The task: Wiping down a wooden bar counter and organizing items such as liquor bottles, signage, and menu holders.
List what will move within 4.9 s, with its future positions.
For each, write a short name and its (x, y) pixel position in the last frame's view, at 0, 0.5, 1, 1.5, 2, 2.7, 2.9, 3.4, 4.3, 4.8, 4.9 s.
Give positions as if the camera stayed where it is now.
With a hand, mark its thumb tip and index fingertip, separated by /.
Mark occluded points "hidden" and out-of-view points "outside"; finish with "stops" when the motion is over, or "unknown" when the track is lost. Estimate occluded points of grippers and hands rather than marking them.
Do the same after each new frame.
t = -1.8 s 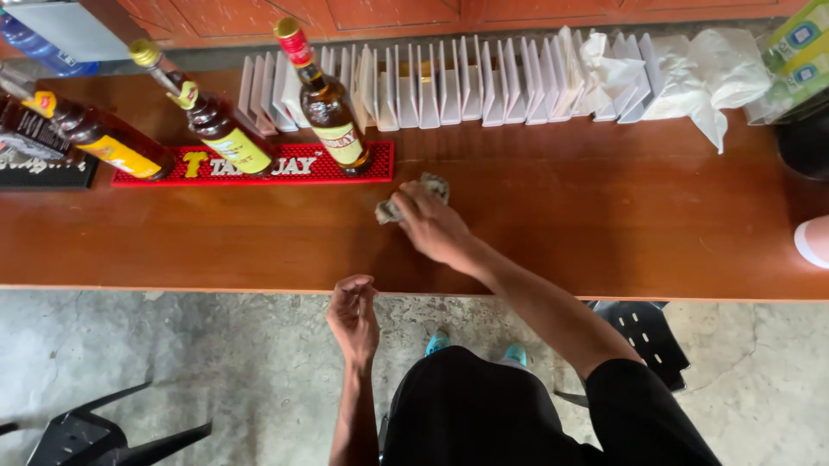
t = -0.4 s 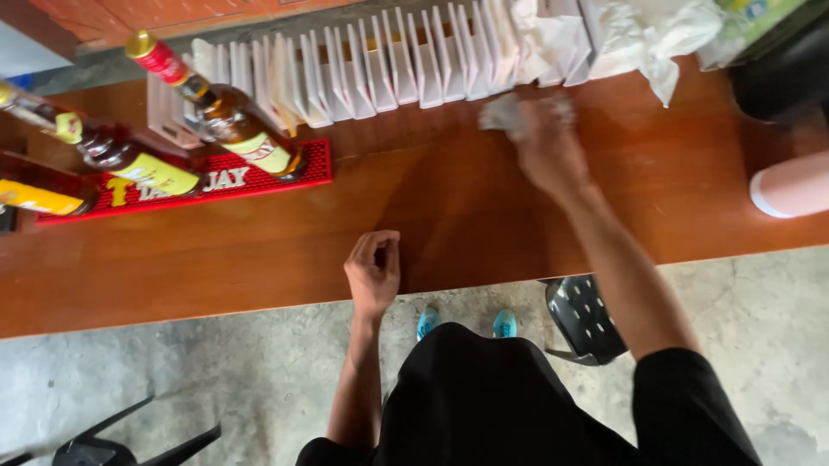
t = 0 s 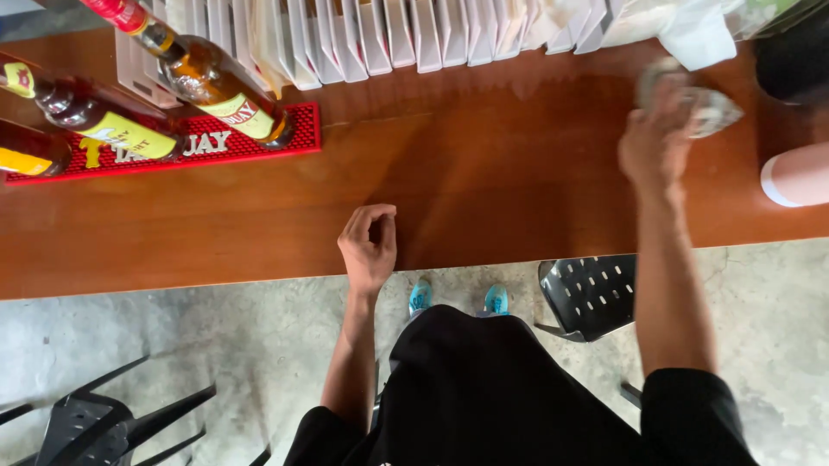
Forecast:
gray cleaning cloth: (686, 101) (415, 172) (652, 124) (669, 144) (419, 236) (333, 352) (313, 291) (313, 230) (379, 196) (476, 213) (485, 222)
left hand: (386, 215)/(388, 210) (418, 193)/(412, 176) (679, 147)/(670, 111) (655, 170)/(640, 128) (414, 283)/(391, 245) (311, 355)/(295, 342) (287, 298)/(271, 283) (373, 233)/(319, 194) (440, 213)/(393, 170) (530, 260)/(516, 220) (529, 265)/(509, 229)
right hand: (629, 112)/(660, 77) (412, 217)/(404, 184) (635, 161)/(662, 117) (616, 174)/(630, 133) (418, 275)/(398, 245) (354, 330)/(351, 302) (346, 271)/(353, 244) (404, 272)/(412, 233) (413, 263)/(418, 240) (485, 218)/(480, 187) (486, 228)/(480, 195)

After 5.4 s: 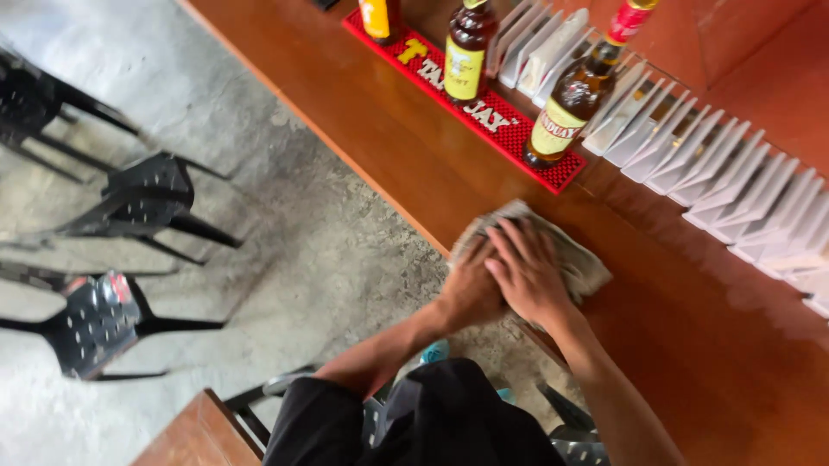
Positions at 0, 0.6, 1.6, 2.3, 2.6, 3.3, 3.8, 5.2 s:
gray cleaning cloth: (531, 255) (504, 212) outside outside (801, 418) (549, 295) (512, 286) outside
left hand: (515, 296)/(524, 249) (504, 258)/(519, 205) outside outside (766, 463)/(821, 418) (513, 330)/(527, 301) (504, 311)/(514, 278) outside
right hand: (493, 263)/(496, 228) (481, 221)/(507, 192) outside outside (779, 406)/outside (503, 311)/(534, 274) (491, 299)/(516, 266) outside

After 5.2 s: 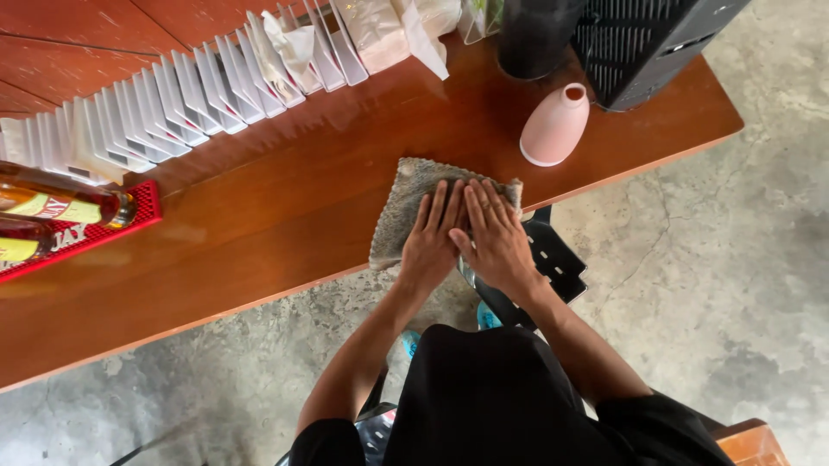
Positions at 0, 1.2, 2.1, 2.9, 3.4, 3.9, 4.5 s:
gray cleaning cloth: (438, 207) (525, 179) (355, 273) (459, 223) (443, 156) (414, 154) (543, 270)
pink ceramic vase: (554, 126) (554, 126) (554, 126) (554, 126) (556, 105) (505, 131) (579, 321)
left hand: (464, 227)/(467, 192) (558, 225)/(546, 156) (352, 306)/(326, 283) (496, 246)/(473, 192) (426, 159)/(441, 142) (386, 152)/(409, 139) (552, 267)/(581, 284)
right hand: (454, 228)/(473, 186) (544, 190)/(557, 144) (343, 320)/(340, 262) (537, 215)/(585, 181) (525, 141)/(590, 93) (466, 160)/(528, 124) (541, 317)/(627, 319)

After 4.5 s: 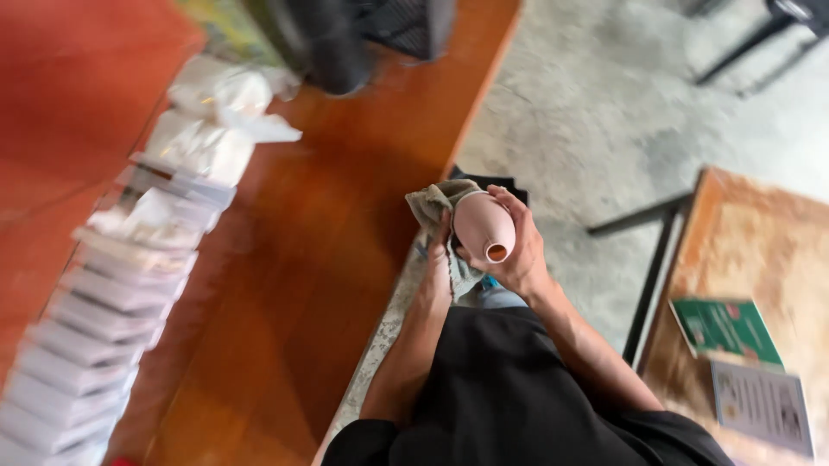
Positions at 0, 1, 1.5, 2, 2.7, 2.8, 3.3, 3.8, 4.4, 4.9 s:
gray cleaning cloth: (440, 220) (768, 110) (702, 137) (565, 120) (453, 150) (417, 155) (357, 183) (331, 169) (321, 81) (365, 75)
pink ceramic vase: (483, 227) outside outside (817, 218) hidden hidden hidden hidden hidden hidden
left hand: (443, 212)/(473, 204) (791, 107)/(784, 116) (682, 118)/(700, 125) (542, 127)/(537, 105) (490, 188)/(476, 149) (463, 192)/(438, 152) (335, 217)/(296, 206) (340, 171)/(301, 151) (318, 75)/(290, 54) (369, 81)/(342, 58)
right hand: (461, 250)/(503, 194) (803, 126)/outside (799, 188)/outside (789, 232)/(814, 213) (502, 151)/(479, 122) (442, 161)/(424, 145) (344, 127)/(343, 109) (331, 170)/(309, 139) (305, 69)/(300, 41) (363, 76)/(365, 39)

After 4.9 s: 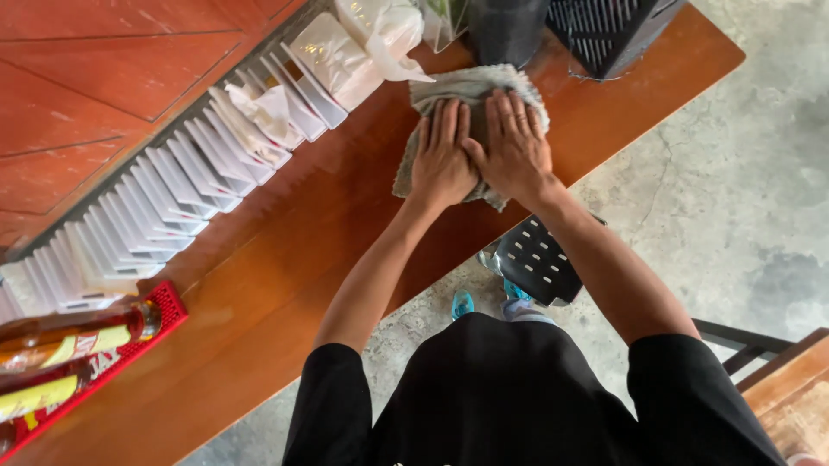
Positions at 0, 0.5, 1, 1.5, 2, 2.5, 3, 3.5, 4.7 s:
gray cleaning cloth: (471, 133) (518, 103) (522, 105) (521, 130) (457, 146) (409, 202) (254, 383) (298, 386) (730, 105)
left hand: (472, 140)/(459, 103) (520, 115)/(514, 71) (519, 126)/(510, 79) (521, 165)/(510, 116) (482, 164)/(442, 121) (434, 236)/(396, 197) (289, 396)/(237, 392) (364, 399)/(299, 386) (761, 129)/(784, 90)
right hand: (467, 138)/(493, 95) (514, 95)/(552, 49) (511, 105)/(554, 58) (502, 142)/(530, 87) (442, 148)/(445, 99) (398, 214)/(396, 164) (256, 414)/(236, 363) (316, 421)/(294, 373) (761, 129)/(781, 86)

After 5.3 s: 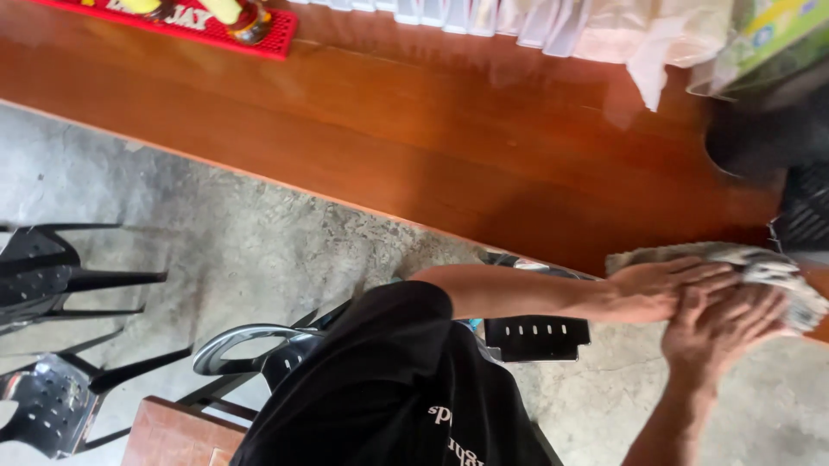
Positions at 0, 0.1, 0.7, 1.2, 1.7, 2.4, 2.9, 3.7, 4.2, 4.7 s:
gray cleaning cloth: (725, 278) (659, 252) (410, 189) (258, 141) (257, 140) (480, 220) (595, 282) (355, 192) (298, 160) (417, 235)
left hand: (685, 300)/(734, 291) (623, 284)/(668, 265) (392, 224)/(400, 189) (253, 172)/(235, 138) (275, 175)/(251, 133) (471, 261)/(486, 216) (559, 308)/(597, 284) (338, 228)/(346, 198) (294, 198)/(294, 164) (413, 260)/(426, 227)
right hand: (704, 288)/(770, 276) (633, 264)/(697, 247) (371, 213)/(410, 172) (232, 172)/(238, 135) (235, 159)/(252, 126) (459, 234)/(495, 216) (573, 301)/(615, 284) (315, 219)/(360, 186) (264, 196)/(303, 156) (394, 251)/(433, 232)

